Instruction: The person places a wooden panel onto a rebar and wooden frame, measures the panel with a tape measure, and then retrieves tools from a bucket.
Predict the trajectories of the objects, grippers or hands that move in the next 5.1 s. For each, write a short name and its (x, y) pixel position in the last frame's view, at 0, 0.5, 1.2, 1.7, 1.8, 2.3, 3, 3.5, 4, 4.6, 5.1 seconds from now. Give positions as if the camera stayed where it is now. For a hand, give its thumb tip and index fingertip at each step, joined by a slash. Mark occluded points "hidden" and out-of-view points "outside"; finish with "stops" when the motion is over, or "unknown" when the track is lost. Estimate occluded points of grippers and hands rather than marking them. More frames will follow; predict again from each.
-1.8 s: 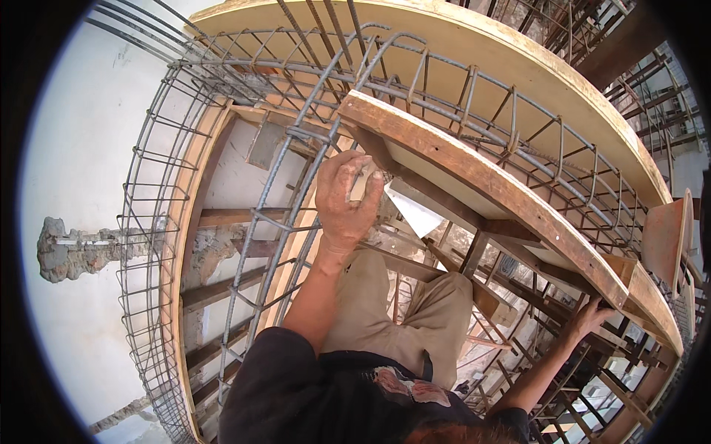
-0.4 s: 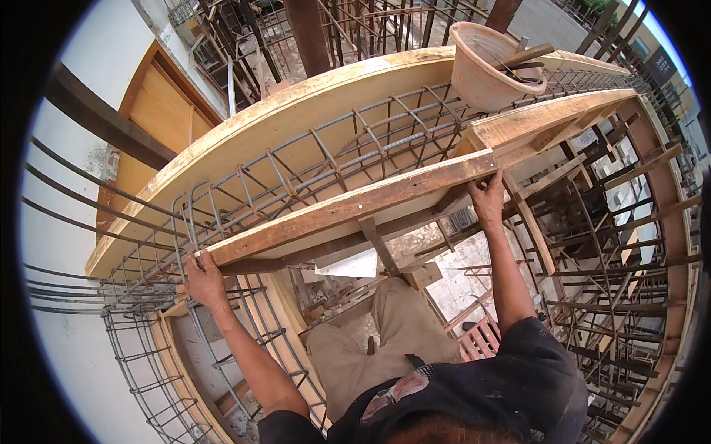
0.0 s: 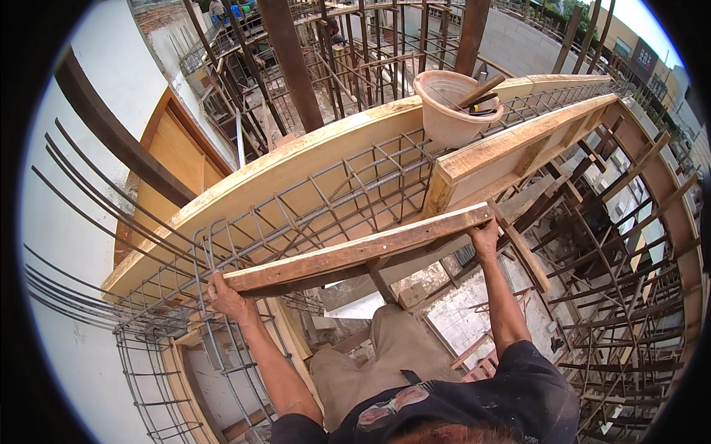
plywood formwork panel with timber frame: (361, 261) (298, 258) (271, 216) (279, 229) (282, 227) (283, 280) (238, 416) (246, 400) (257, 350) (388, 232) (346, 237)
left hand: (211, 274)/(215, 275) (89, 311)/(89, 301) (149, 370)/(159, 366) (171, 356)/(179, 335) (170, 350)/(183, 327) (224, 422)/(214, 396) outside outside outside (231, 338)/(231, 310) (194, 304)/(204, 297)
right hand: (462, 222)/(476, 205) (572, 183)/(585, 159) (447, 190)/(455, 172) (449, 178)/(435, 187) (436, 183)/(433, 190) (452, 218)/(445, 216) (246, 318)/(259, 305) (261, 312)/(272, 300) (368, 272)/(370, 259) (555, 277)/(547, 268) (518, 276)/(511, 269)

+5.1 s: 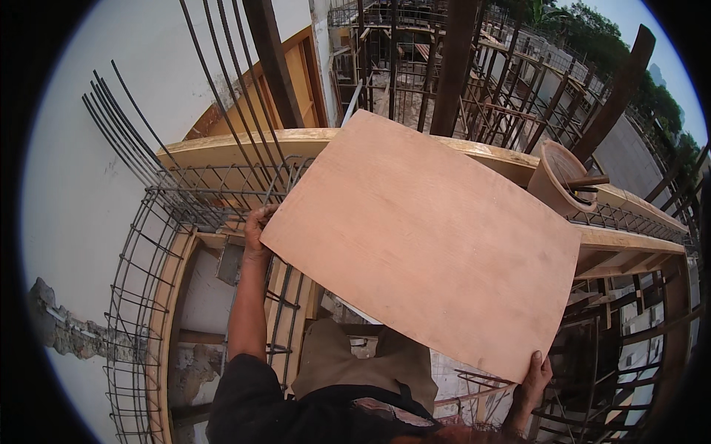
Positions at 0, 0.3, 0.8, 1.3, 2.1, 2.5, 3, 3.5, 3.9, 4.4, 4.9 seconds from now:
plywood formwork panel with timber frame: (428, 239) (396, 204) (409, 169) (414, 183) (403, 180) stops
left hand: (263, 210)/(275, 210) (222, 189)/(233, 192) (248, 175)/(260, 176) (266, 174)/(271, 175) (487, 207)/(490, 179) (514, 225)/(534, 207) (522, 220)/(547, 200) (521, 214)/(545, 200) (522, 213)/(544, 198) (526, 220)/(543, 188) (524, 215)/(543, 185)
right hand: (542, 350)/(537, 343) (510, 290)/(507, 286) (530, 202)/(525, 208) (527, 205)/(531, 206) (539, 224)/(540, 213) (546, 211)/(545, 206) (543, 208)/(539, 196) (543, 208)/(539, 204) (545, 210)/(543, 205) (542, 204)/(539, 197) (546, 206)/(541, 199)

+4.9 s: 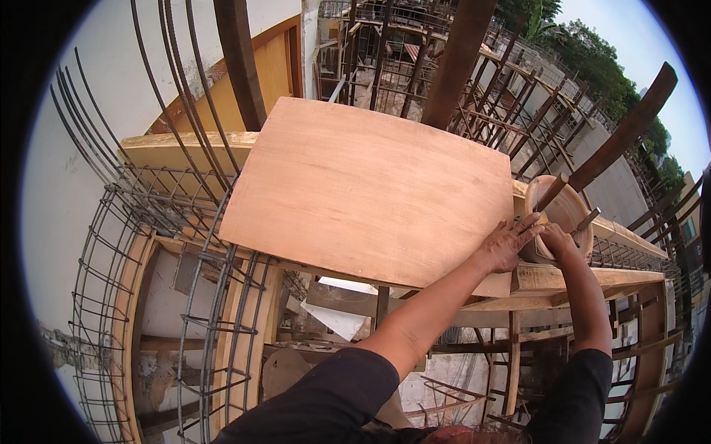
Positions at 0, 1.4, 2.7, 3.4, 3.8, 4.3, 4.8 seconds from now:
black tape measure with yellow blade: hidden (460, 418) (398, 421) (490, 429) (539, 432) (478, 420) (463, 403)
left hand: (514, 255)/(540, 225) (523, 267)/(537, 241) (393, 416)/(390, 406) (291, 294)/(298, 292) (289, 273)/(298, 271) (326, 279)/(329, 276) (317, 282)/(319, 280)
right hand: (538, 242)/(533, 235) (472, 420)/(468, 403) (389, 425)/(400, 404) (480, 425)/(486, 413) (535, 420)/(539, 410) (495, 406)/(486, 406) (480, 393)/(473, 394)

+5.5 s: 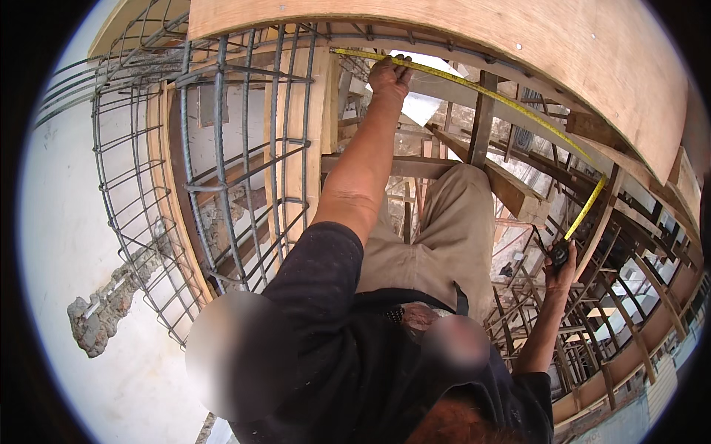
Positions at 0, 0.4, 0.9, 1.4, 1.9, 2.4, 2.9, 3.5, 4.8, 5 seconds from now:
black tape measure with yellow blade: (559, 253) (558, 245) (544, 246) (540, 250) (541, 252) (545, 253) (541, 253) (536, 247) stops
left hand: (387, 57)/(387, 55) (377, 54)/(382, 52) (370, 52)/(378, 50) (370, 50)/(377, 48) (367, 47)/(373, 45) (365, 47)/(372, 45) (364, 45)/(370, 44) (365, 45)/(372, 43) (351, 37)/(359, 35) (354, 38)/(360, 36)
right hand: (573, 243)/(565, 239) (563, 233)/(560, 231) (539, 235)/(544, 238) (536, 240)/(538, 242) (537, 242)/(544, 243) (542, 244)/(548, 246) (541, 244)/(547, 248) (533, 238)/(537, 239) (540, 235)/(549, 239) (541, 237)/(549, 241)

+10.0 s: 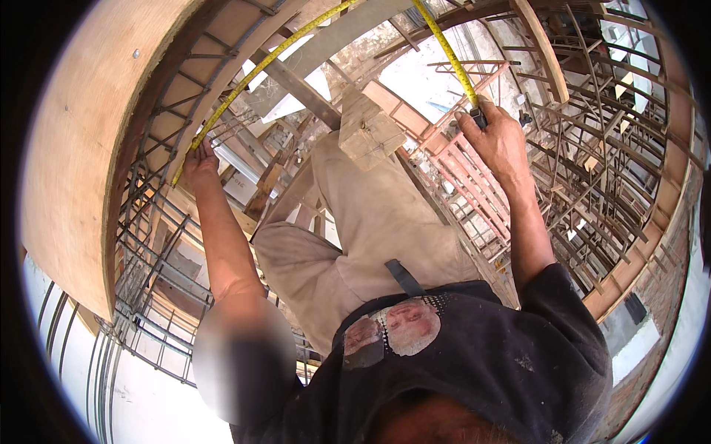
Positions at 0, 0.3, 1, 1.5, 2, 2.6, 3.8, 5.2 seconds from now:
black tape measure with yellow blade: (479, 117) (479, 115) (480, 116) (480, 116) (490, 160) (533, 233) (568, 125) (606, 39)
left hand: (187, 146)/(192, 136) (185, 151)/(190, 141) (188, 149)/(193, 140) (189, 147)/(193, 138) (230, 155)/(230, 148) (88, 260)/(95, 249) (78, 222)/(84, 212) (75, 225)/(80, 221)
right hand: (463, 116)/(481, 102) (460, 115)/(476, 106) (462, 114)/(482, 98) (463, 114)/(482, 99) (488, 139)/(483, 136) (522, 141)/(520, 120) (568, 135)/(566, 89) (626, 80)/(636, 33)

